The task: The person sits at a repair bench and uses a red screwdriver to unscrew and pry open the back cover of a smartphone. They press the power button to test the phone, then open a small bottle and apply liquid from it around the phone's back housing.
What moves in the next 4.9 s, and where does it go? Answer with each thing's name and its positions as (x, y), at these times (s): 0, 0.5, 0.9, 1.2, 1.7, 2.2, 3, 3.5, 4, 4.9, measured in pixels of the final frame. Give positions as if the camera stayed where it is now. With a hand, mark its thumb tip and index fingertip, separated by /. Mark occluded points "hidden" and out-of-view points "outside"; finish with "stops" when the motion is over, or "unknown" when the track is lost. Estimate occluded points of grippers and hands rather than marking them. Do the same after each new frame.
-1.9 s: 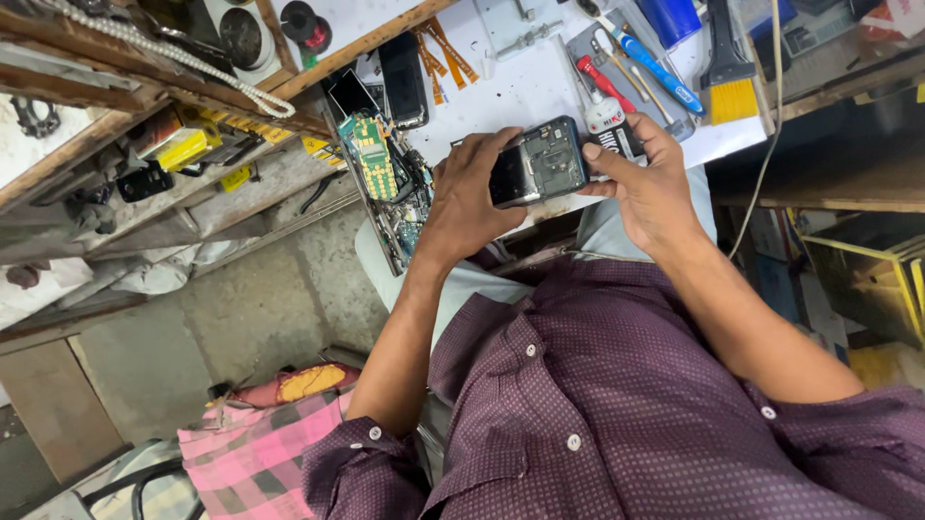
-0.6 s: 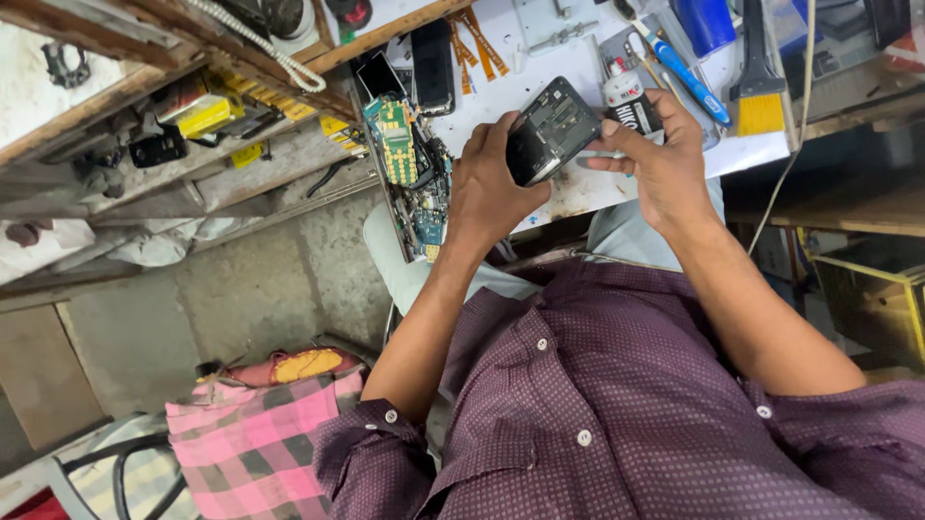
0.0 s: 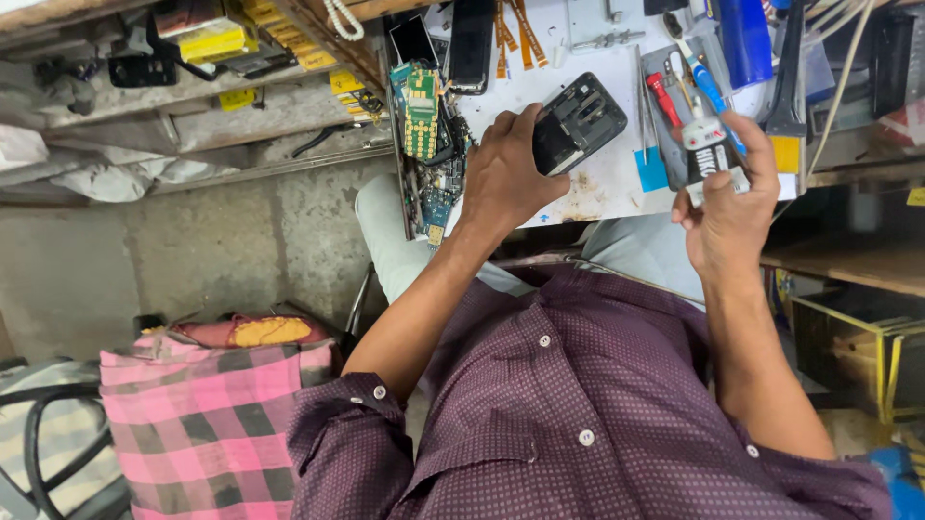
black and white glue tube: (707, 156) (721, 143) (713, 162) (713, 162) (687, 169) (664, 178) (633, 179) (633, 178) (635, 173) (641, 169)
right hand: (722, 161)/(721, 131) (715, 186)/(724, 174) (706, 180)/(719, 171) (695, 194)/(713, 186) (681, 177)/(696, 154) (653, 186)/(666, 163) (628, 187)/(635, 164) (626, 185)/(632, 162) (627, 181)/(635, 159) (632, 175)/(640, 151)

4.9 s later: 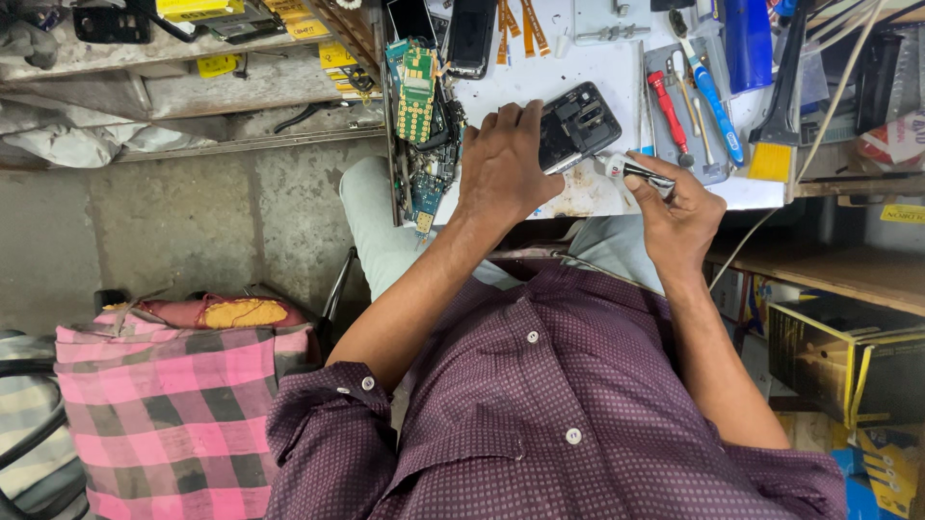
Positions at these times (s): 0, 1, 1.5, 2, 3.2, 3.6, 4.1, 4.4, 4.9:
black and white glue tube: (639, 173) (643, 171) (646, 170) (647, 170) (657, 168) (659, 167) (656, 169) stops
right hand: (630, 178)/(640, 156) (633, 176)/(643, 153) (636, 175)/(646, 152) (636, 175)/(647, 153) (646, 172)/(659, 151) (647, 172)/(660, 151) (645, 174)/(657, 153) stops

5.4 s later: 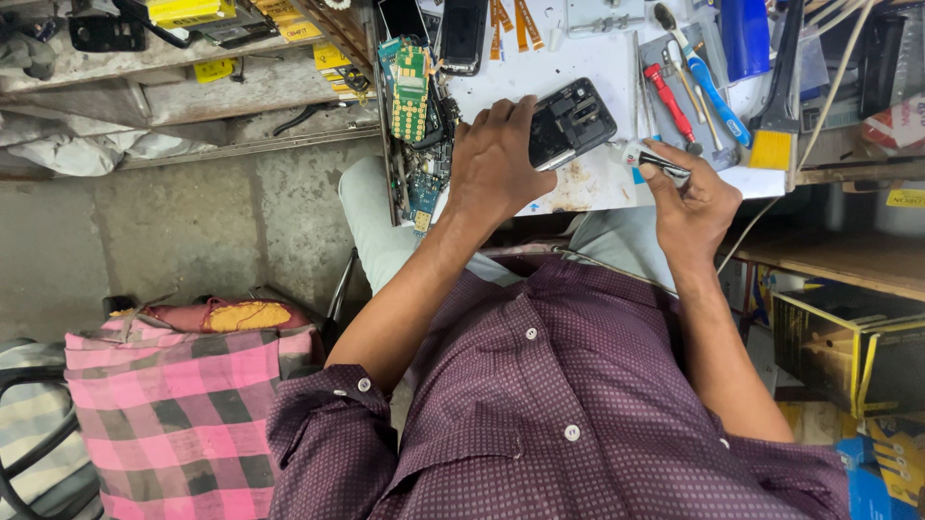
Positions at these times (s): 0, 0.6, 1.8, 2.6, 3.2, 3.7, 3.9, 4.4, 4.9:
black smartphone without back cover: (558, 127) (553, 132) (537, 134) (543, 132) (546, 131) (543, 137) stops
black and white glue tube: (656, 162) (714, 175) (666, 177) (654, 173) stops
left hand: (543, 175)/(527, 98) (539, 178)/(521, 100) (511, 177)/(537, 93) stops
right hand: (646, 167)/(657, 145) (708, 178)/(725, 149) (650, 178)/(666, 157) (638, 175)/(652, 154) stops

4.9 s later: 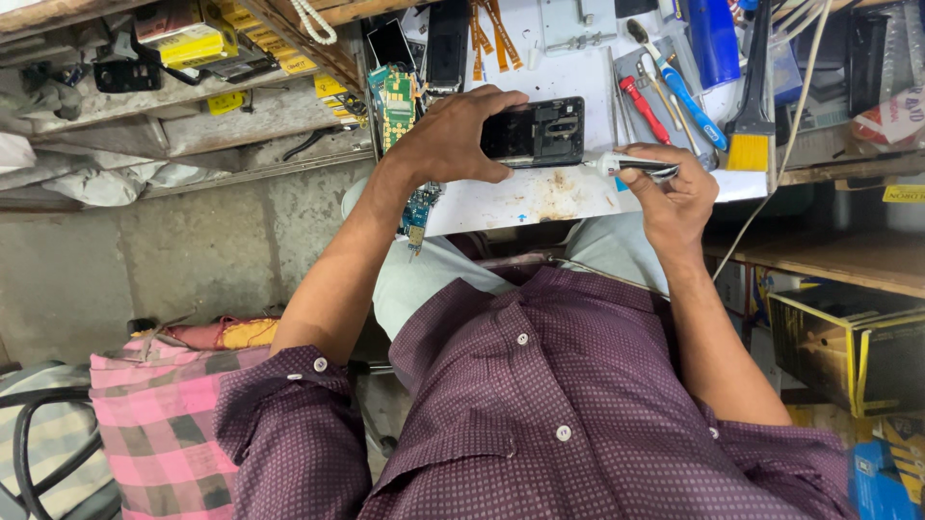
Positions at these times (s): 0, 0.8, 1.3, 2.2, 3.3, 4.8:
black and white glue tube: (637, 166) (637, 164) (637, 162) (671, 152) (640, 145) (632, 148)
right hand: (622, 169)/(634, 149) (621, 167)/(633, 147) (621, 164)/(633, 144) (656, 150)/(681, 129) (621, 146)/(636, 126) (613, 148)/(627, 126)

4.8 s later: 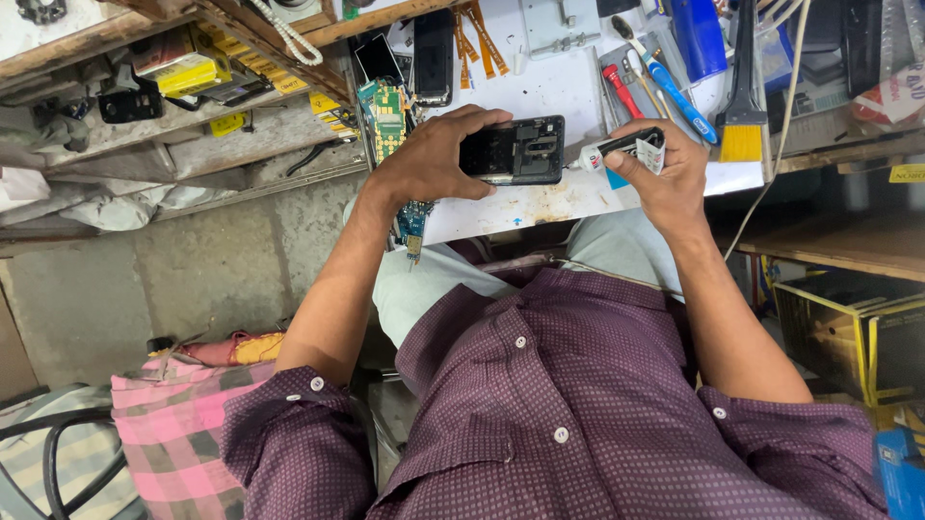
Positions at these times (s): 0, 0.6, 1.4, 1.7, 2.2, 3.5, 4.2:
black and white glue tube: (622, 150) (622, 147) (622, 146) (622, 149) (621, 150) (620, 153) (644, 138)
right hand: (603, 152)/(615, 129) (603, 149)/(615, 127) (601, 148)/(614, 125) (603, 153)/(614, 130) (603, 153)/(614, 131) (602, 155)/(611, 133) (629, 142)/(650, 106)

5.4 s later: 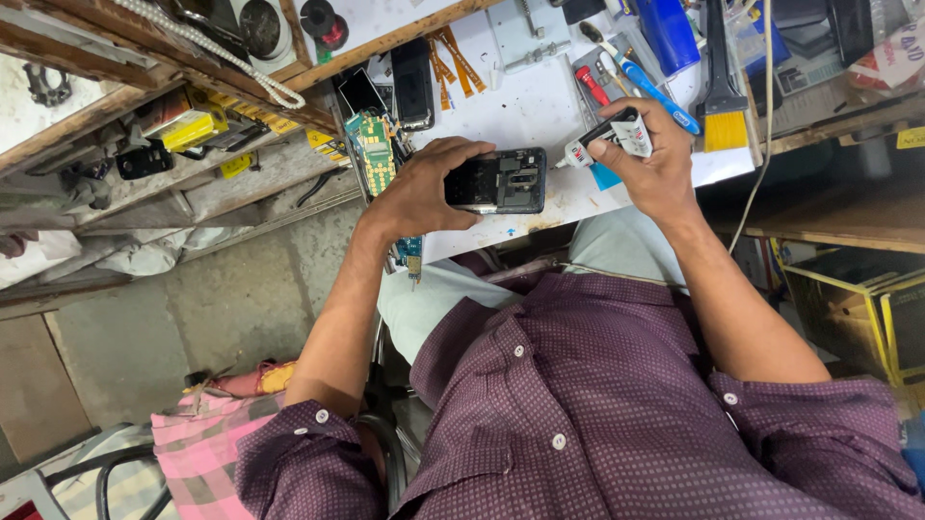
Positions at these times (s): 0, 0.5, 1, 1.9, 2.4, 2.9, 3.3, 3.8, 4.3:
black smartphone without back cover: (493, 182) (493, 181) (491, 182) (491, 183) (491, 184) (486, 175) (479, 167) (484, 163) (489, 166)
black and white glue tube: (606, 137) (599, 134) (597, 134) (597, 130) (601, 127) (690, 83) (737, 75) (706, 92) (619, 130)
right hand: (590, 142)/(604, 113) (584, 139)/(599, 109) (582, 140)/(594, 111) (580, 139)/(594, 109) (583, 134)/(599, 105) (676, 79)/(706, 60) (717, 71)/(742, 51) (692, 92)/(718, 63) (603, 134)/(623, 100)

